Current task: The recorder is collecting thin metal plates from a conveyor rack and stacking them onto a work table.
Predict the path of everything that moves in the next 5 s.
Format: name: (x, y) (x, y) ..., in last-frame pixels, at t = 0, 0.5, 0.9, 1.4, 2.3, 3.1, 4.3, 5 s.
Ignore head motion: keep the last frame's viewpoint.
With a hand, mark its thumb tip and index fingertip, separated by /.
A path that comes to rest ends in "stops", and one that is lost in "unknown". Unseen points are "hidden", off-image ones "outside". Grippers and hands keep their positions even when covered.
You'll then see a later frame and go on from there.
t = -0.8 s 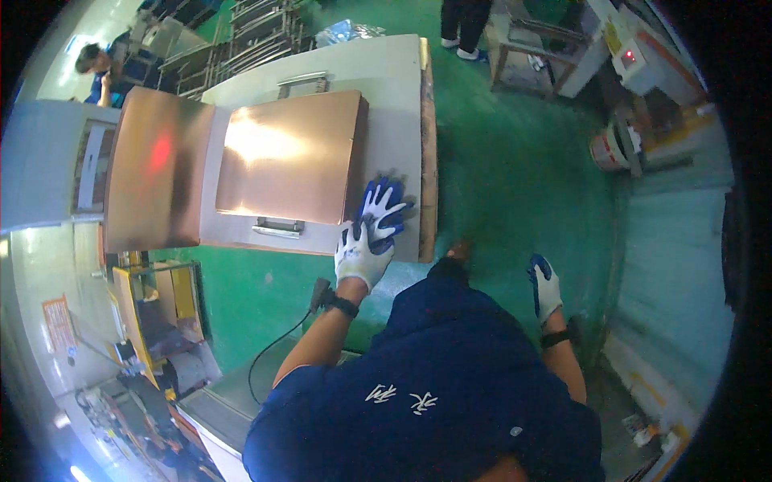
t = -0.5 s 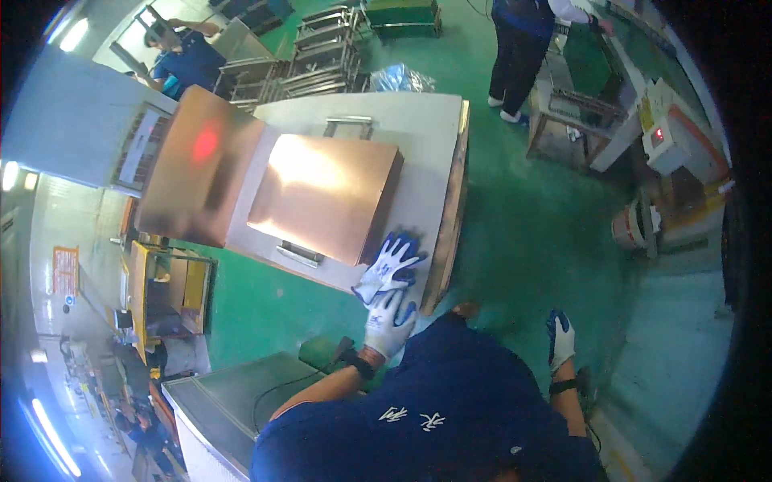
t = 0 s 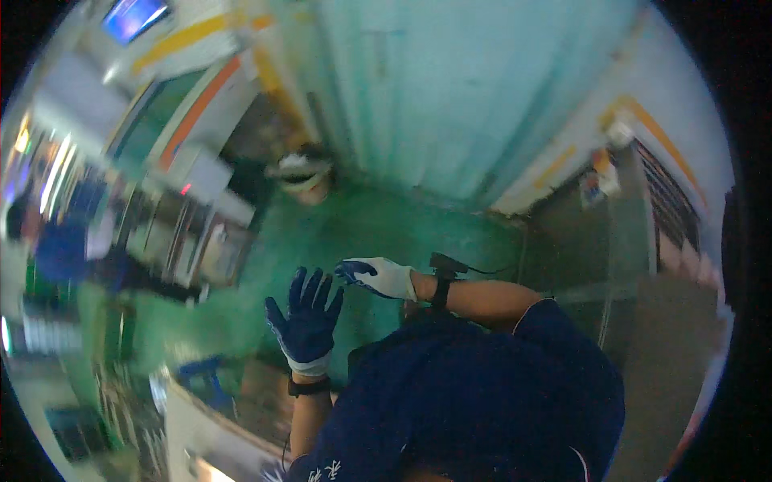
translucent green plastic curtain: (452, 90) (452, 90) (538, 21) (505, 13) (573, 66) hidden hidden hidden
left hand: (271, 302)/(308, 272) (453, 126)/(476, 138) (474, 63)/(475, 67) (458, 53)/(460, 47) (389, 0)/outside outside outside outside
right hand: (357, 274)/(346, 263) (468, 140)/(474, 128) (539, 139)/(540, 138) (474, 64)/(480, 63) (487, 36)/(498, 36) (567, 70)/(573, 76) outside outside

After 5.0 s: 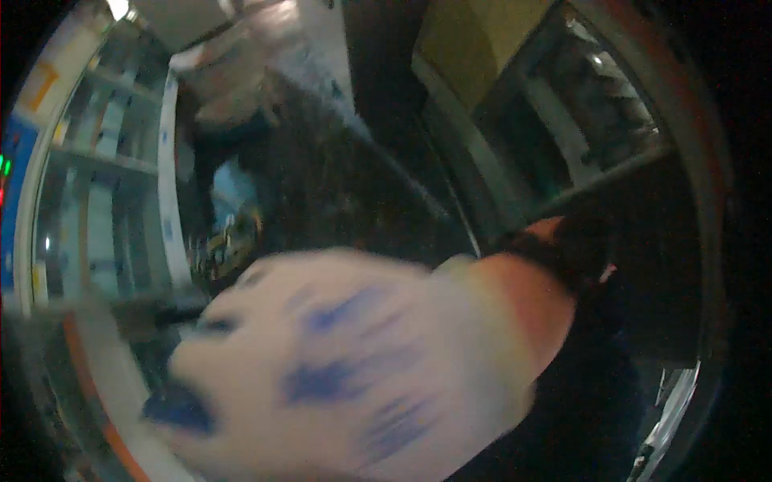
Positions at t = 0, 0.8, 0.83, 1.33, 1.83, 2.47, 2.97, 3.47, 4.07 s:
left hand: (298, 391)/(297, 383) outside outside outside outside outside outside outside outside
right hand: outside/(256, 464) (342, 51)/(349, 54) (347, 56)/(353, 61) (316, 29)/(320, 35) outside outside outside outside outside

